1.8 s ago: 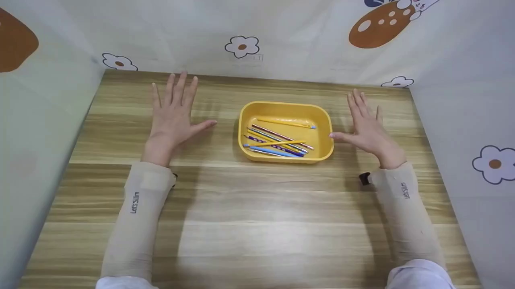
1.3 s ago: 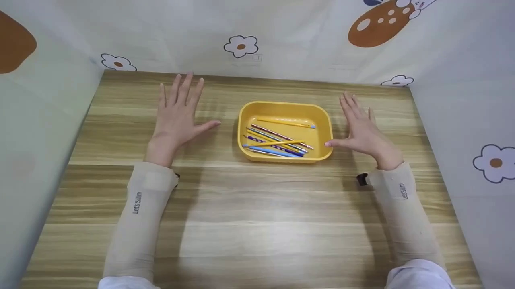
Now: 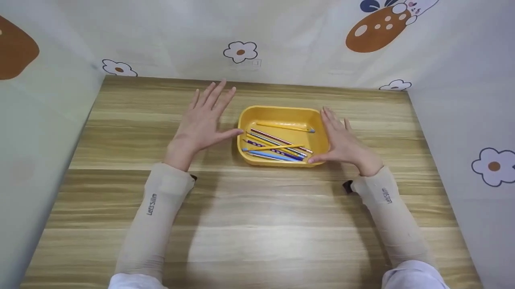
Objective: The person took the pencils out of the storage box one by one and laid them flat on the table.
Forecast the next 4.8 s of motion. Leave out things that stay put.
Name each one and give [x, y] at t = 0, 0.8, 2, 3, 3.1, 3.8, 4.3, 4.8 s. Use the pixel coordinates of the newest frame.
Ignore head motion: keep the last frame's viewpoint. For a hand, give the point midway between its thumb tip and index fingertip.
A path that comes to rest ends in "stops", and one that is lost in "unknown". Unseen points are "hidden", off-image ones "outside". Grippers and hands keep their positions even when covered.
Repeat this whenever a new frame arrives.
yellow pencil with blue eraser: [274, 148] [274, 148] [274, 148] [274, 148] [275, 149] [278, 149] [282, 144] [286, 135]

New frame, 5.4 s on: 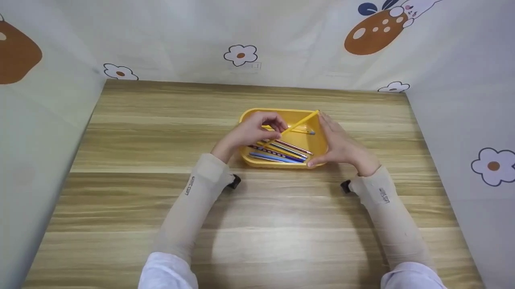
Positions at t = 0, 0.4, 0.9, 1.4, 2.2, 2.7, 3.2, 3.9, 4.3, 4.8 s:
yellow pencil with blue eraser: [287, 131] [286, 124] [277, 108] [249, 88] [205, 79] [191, 84] [182, 90] [178, 101] [179, 106] [180, 112]
left hand: [281, 135] [279, 129] [269, 117] [244, 100] [204, 90] [189, 94] [180, 100] [177, 108] [177, 113] [177, 118]

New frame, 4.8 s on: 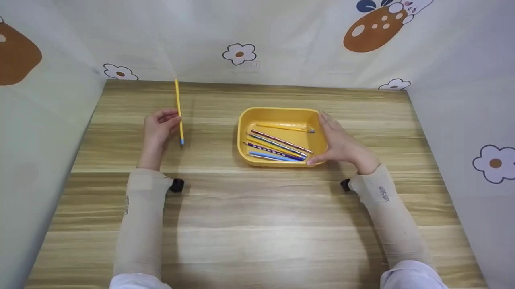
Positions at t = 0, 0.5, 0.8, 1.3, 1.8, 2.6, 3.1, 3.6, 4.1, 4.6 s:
yellow pencil with blue eraser: [179, 112] [182, 119] [184, 123] [186, 129] stops
left hand: [177, 118] [179, 122] [180, 126] [182, 132] [181, 136] [180, 129] [183, 124] [189, 120] [201, 115] [217, 111]

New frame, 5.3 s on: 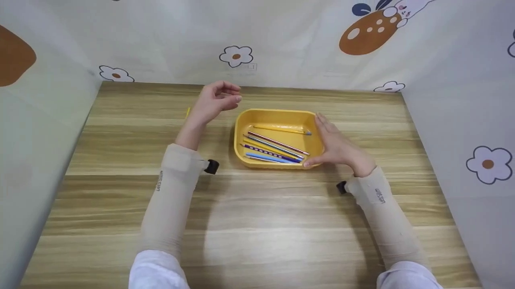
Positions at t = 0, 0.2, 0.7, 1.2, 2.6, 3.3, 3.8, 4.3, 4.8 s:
left hand: [237, 96] [246, 93] [262, 83] [273, 82] [290, 117] [280, 136] [276, 145] [274, 153] [276, 159]

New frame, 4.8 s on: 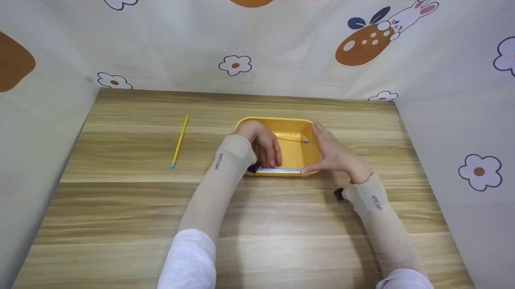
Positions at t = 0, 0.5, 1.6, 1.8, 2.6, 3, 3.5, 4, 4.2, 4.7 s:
light blue pencil with yellow eraser: [275, 170] [276, 167] [279, 156] [279, 154] [282, 147] [283, 145] [281, 142] [280, 137] [279, 134] [275, 129]
left hand: [273, 166] [273, 168] [274, 159] [274, 158] [276, 150] [275, 149] [273, 147] [272, 142] [271, 141] [267, 135]

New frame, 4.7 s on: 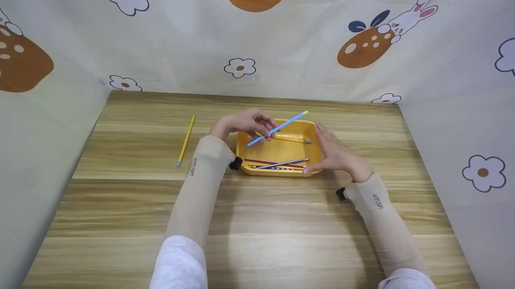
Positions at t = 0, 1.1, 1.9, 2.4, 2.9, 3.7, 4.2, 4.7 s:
light blue pencil with yellow eraser: [278, 128] [255, 114] [227, 106] [211, 101] [199, 99] [185, 105] [181, 109] [179, 115]
left hand: [270, 135] [250, 122] [224, 115] [208, 110] [197, 107] [184, 113] [180, 116] [176, 122]

